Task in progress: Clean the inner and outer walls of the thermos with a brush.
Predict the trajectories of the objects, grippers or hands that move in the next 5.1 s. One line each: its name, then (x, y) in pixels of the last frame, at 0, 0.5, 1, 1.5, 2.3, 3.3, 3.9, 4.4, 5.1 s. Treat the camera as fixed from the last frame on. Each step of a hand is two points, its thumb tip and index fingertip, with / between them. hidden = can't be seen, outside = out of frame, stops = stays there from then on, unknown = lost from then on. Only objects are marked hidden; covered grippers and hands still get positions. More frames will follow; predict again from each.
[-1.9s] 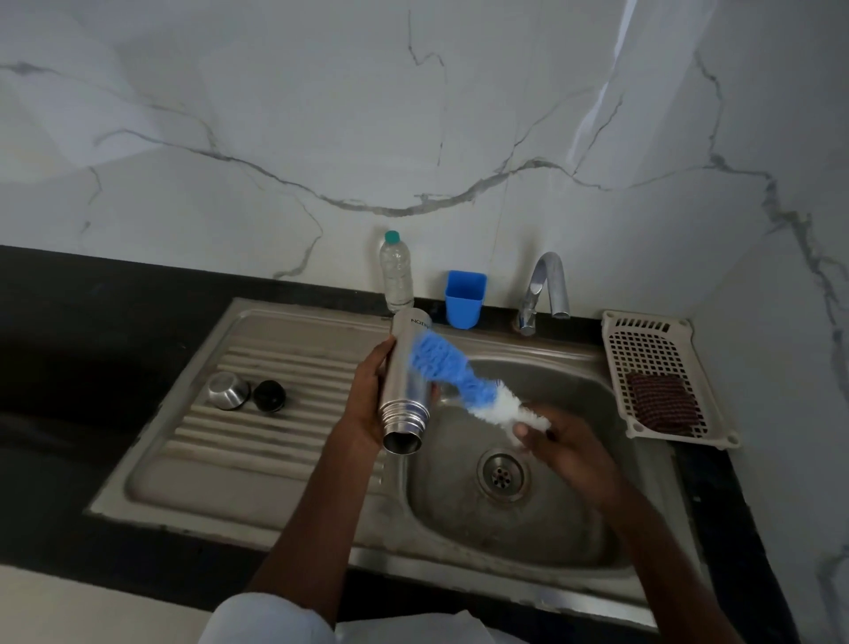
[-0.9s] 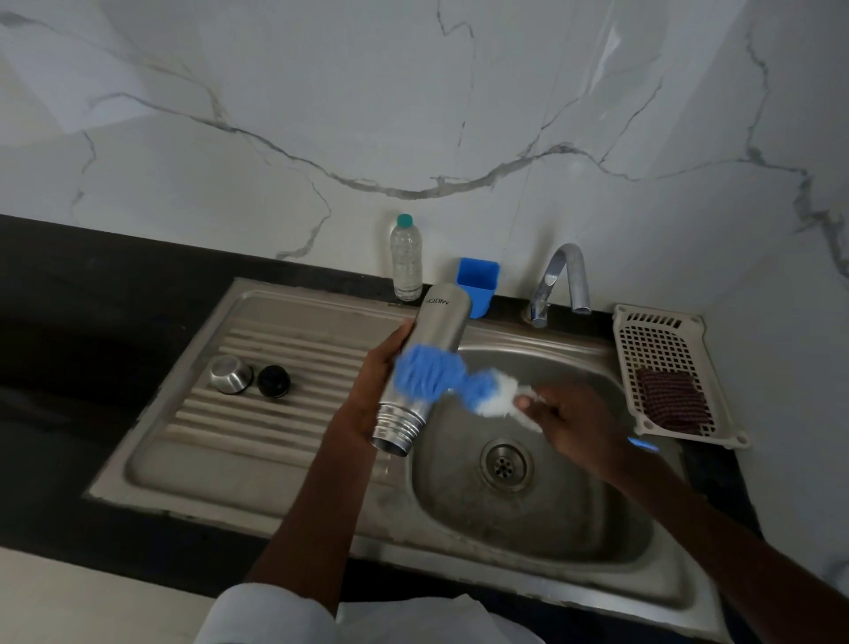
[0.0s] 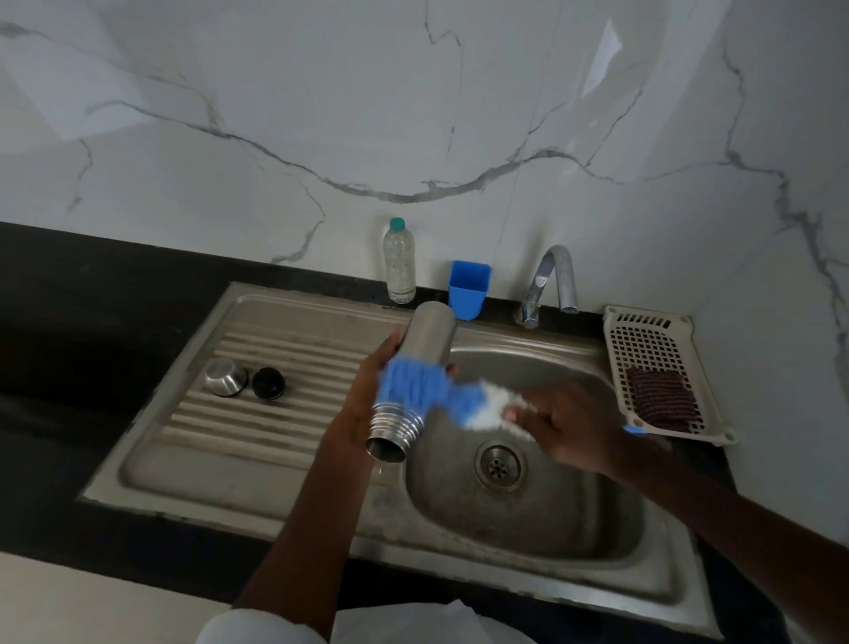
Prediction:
stainless steel thermos: (413, 378) (406, 374) (417, 376) (422, 369) (422, 364) (423, 371) (405, 377) (403, 384) (401, 394)
blue and white bottle brush: (490, 406) (488, 419) (493, 399) (515, 335) (509, 346) (501, 333) (480, 409) (485, 403) (476, 354)
left hand: (418, 339)/(441, 357) (402, 327)/(428, 348) (409, 321)/(441, 347) (435, 324)/(462, 336) (421, 322)/(451, 333) (416, 321)/(442, 339) (276, 378)/(219, 398) unknown
right hand: (504, 402)/(522, 424) (500, 413)/(523, 440) (510, 372)/(526, 401) (525, 341)/(542, 381) (521, 350)/(541, 395) (511, 336)/(532, 377) (492, 400)/(507, 421) (498, 382)/(512, 403) (489, 354)/(513, 384)

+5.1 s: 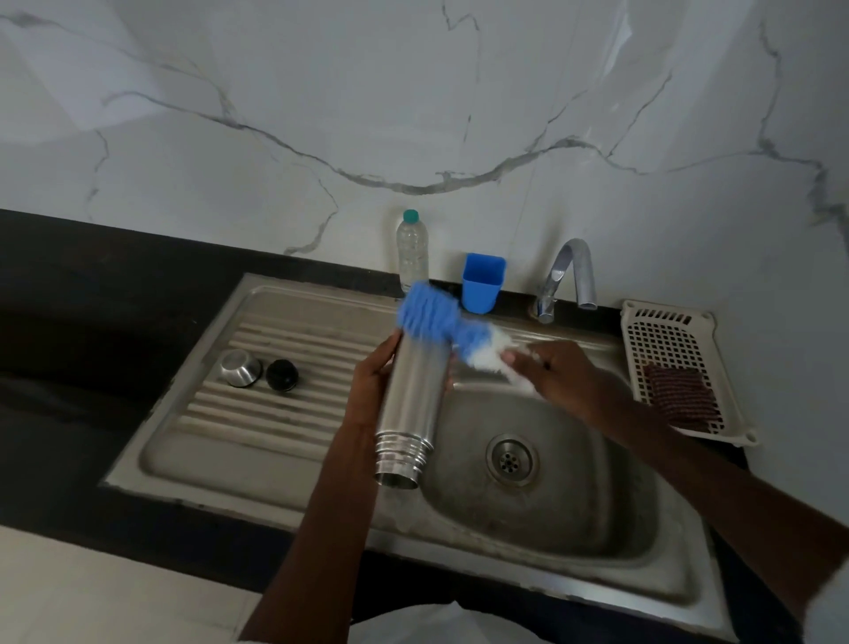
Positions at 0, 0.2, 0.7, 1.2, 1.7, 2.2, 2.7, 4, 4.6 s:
stainless steel thermos: (414, 390) (403, 382) (402, 389) (386, 387) (385, 369) (412, 352) (381, 364) (415, 331) (409, 295)
blue and white bottle brush: (491, 351) (485, 409) (483, 355) (456, 354) (466, 370) (498, 362) (489, 394) (526, 381) (543, 331)
left hand: (417, 339)/(447, 356) (407, 322)/(431, 330) (395, 337)/(447, 363) (381, 337)/(442, 359) (377, 331)/(400, 347) (433, 345)/(417, 346) (406, 336)/(391, 360) (422, 292)/(445, 321) (430, 283)/(408, 280)
right hand: (504, 351)/(527, 382) (493, 400)/(515, 425) (493, 354)/(503, 396) (473, 358)/(481, 400) (482, 376)/(487, 400) (518, 371)/(524, 334) (495, 400)/(509, 359) (525, 399)/(539, 358) (555, 336)/(562, 315)

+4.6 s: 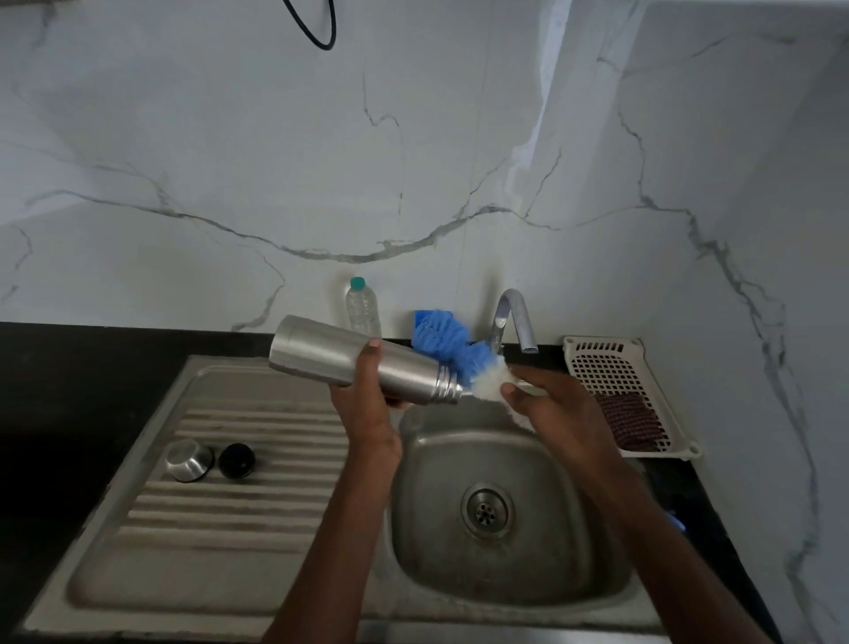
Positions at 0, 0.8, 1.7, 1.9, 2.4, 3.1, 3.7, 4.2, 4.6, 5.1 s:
stainless steel thermos: (362, 361) (346, 386) (347, 391) (367, 382) (383, 378) (386, 397) (377, 381) (392, 394) (390, 382) (387, 374)
blue and white bottle brush: (492, 380) (467, 437) (462, 449) (463, 436) (482, 431) (498, 432) (493, 422) (482, 436) (488, 420) (480, 413)
left hand: (381, 348)/(360, 346) (364, 357)/(359, 363) (350, 357)/(362, 366) (373, 360)/(377, 369) (419, 391)/(380, 362) (404, 359)/(409, 385) (398, 347)/(402, 374) (393, 358)/(415, 385) (379, 363)/(404, 372) (387, 358)/(404, 361)
right hand: (503, 383)/(507, 362) (485, 443)/(487, 415) (477, 447)/(464, 458) (476, 444)/(452, 457) (479, 446)/(465, 447) (502, 444)/(504, 417) (497, 447)/(504, 413) (495, 448)/(499, 421) (500, 432)/(475, 435) (492, 415)/(468, 419)

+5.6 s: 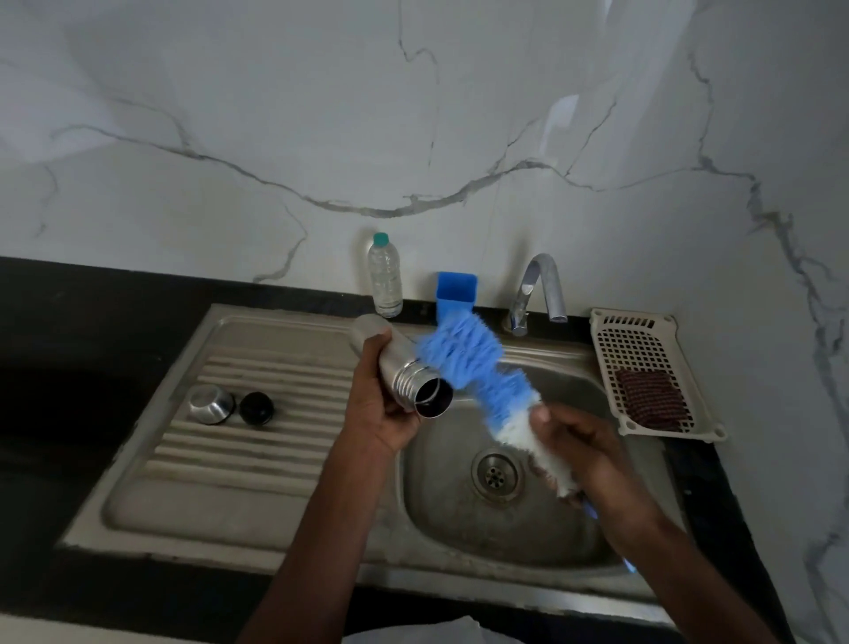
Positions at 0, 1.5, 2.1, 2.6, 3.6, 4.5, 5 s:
stainless steel thermos: (399, 365) (359, 360) (348, 351) (382, 350) (356, 325) (343, 318) (362, 304)
blue and white bottle brush: (521, 422) (447, 412) (455, 406) (475, 394) (505, 394) (490, 410) (529, 437)
left hand: (404, 328)/(424, 347) (339, 332)/(375, 345) (349, 316)/(396, 332) (372, 308)/(422, 328) (341, 304)/(375, 312) (372, 312)/(369, 306) (409, 329)/(371, 294)
right hand: (536, 409)/(517, 437) (453, 383)/(485, 428) (471, 383)/(499, 433) (488, 372)/(508, 418) (522, 379)/(520, 408) (503, 380)/(496, 415) (523, 422)/(539, 443)

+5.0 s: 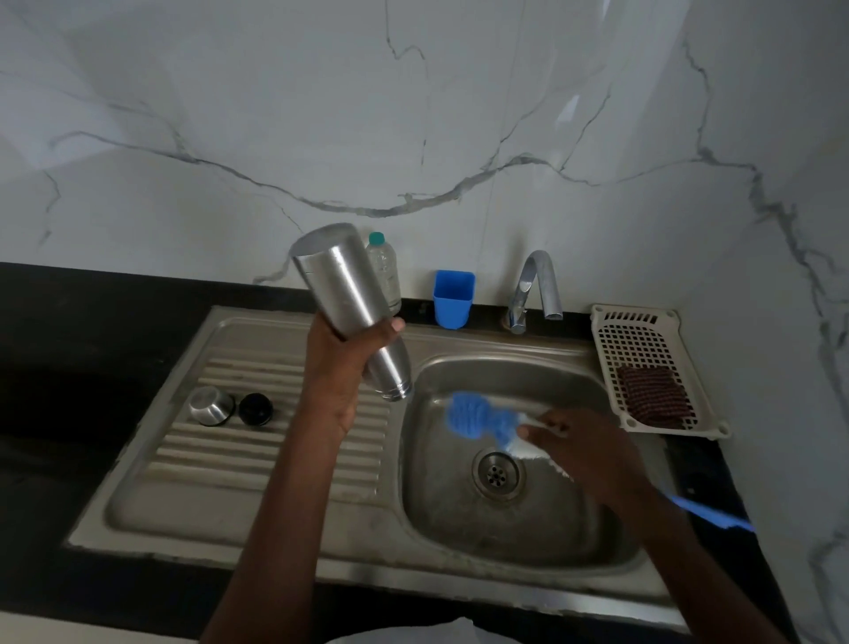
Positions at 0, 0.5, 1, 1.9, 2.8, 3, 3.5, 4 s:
stainless steel thermos: (353, 305) (416, 366) (426, 371) (435, 363) (425, 367) (433, 392) (442, 408) (430, 415)
blue and white bottle brush: (524, 437) (511, 405) (526, 343) (530, 381) (512, 392) (498, 375) (499, 380) (480, 374)
left hand: (400, 329)/(363, 295) (411, 310)/(442, 334) (456, 393)/(434, 340) (460, 395)/(440, 334) (453, 400)/(433, 341) (462, 385)/(431, 333) (446, 366)/(456, 343) (391, 329)/(438, 330)
right hand: (517, 422)/(534, 442) (513, 405)/(508, 376) (521, 341)/(518, 300) (536, 371)/(536, 332) (519, 394)/(518, 350) (507, 382)/(512, 336) (504, 391)/(516, 345) (482, 376)/(493, 337)

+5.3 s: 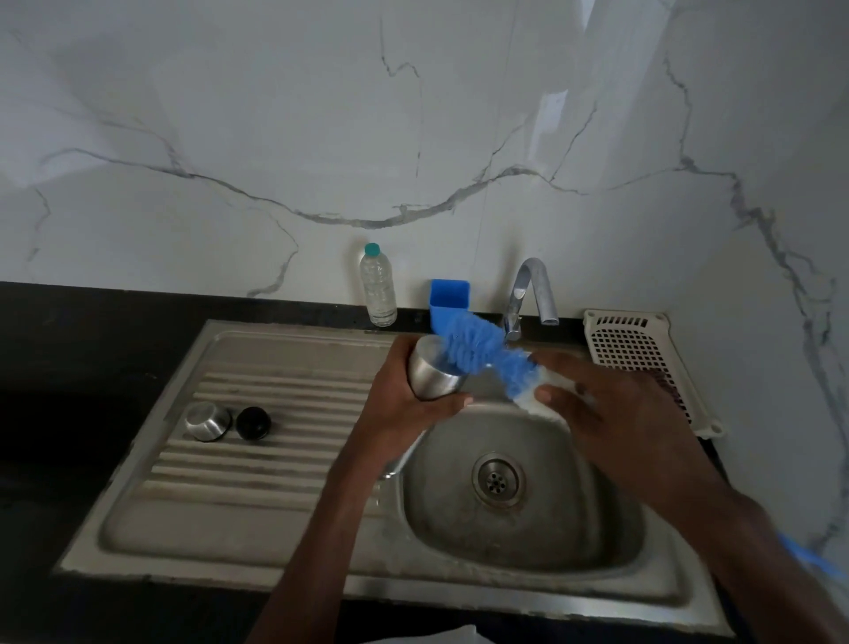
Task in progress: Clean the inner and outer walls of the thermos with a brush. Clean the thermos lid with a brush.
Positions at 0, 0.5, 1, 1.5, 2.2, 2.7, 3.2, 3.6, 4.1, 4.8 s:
stainless steel thermos: (423, 392) (413, 390) (389, 409) (271, 359) (167, 340) stops
blue and white bottle brush: (537, 390) (478, 390) (426, 387) (359, 378) (276, 386) (269, 396) (272, 395) (284, 410) (325, 420) (438, 390)
steel thermos lid cup: (207, 421) (207, 421) (207, 421) (207, 421) (207, 421) (207, 421) (207, 421) (205, 418) (249, 405) (389, 366)
left hand: (470, 403)/(439, 344) (457, 407)/(422, 339) (385, 360)/(357, 339) (281, 331)/(228, 312) (181, 317)/(131, 303) (190, 324)/(130, 310) (170, 339)/(104, 337) (216, 413)/(192, 410) (228, 389)/(237, 397) (387, 322)/(397, 345)
right hand: (532, 381)/(521, 342) (487, 385)/(481, 345) (435, 383)/(435, 343) (356, 374)/(372, 373) (276, 416)/(283, 371) (272, 421)/(278, 379) (278, 421)/(283, 380) (287, 434)/(294, 390) (338, 438)/(335, 399) (449, 409)/(452, 377)

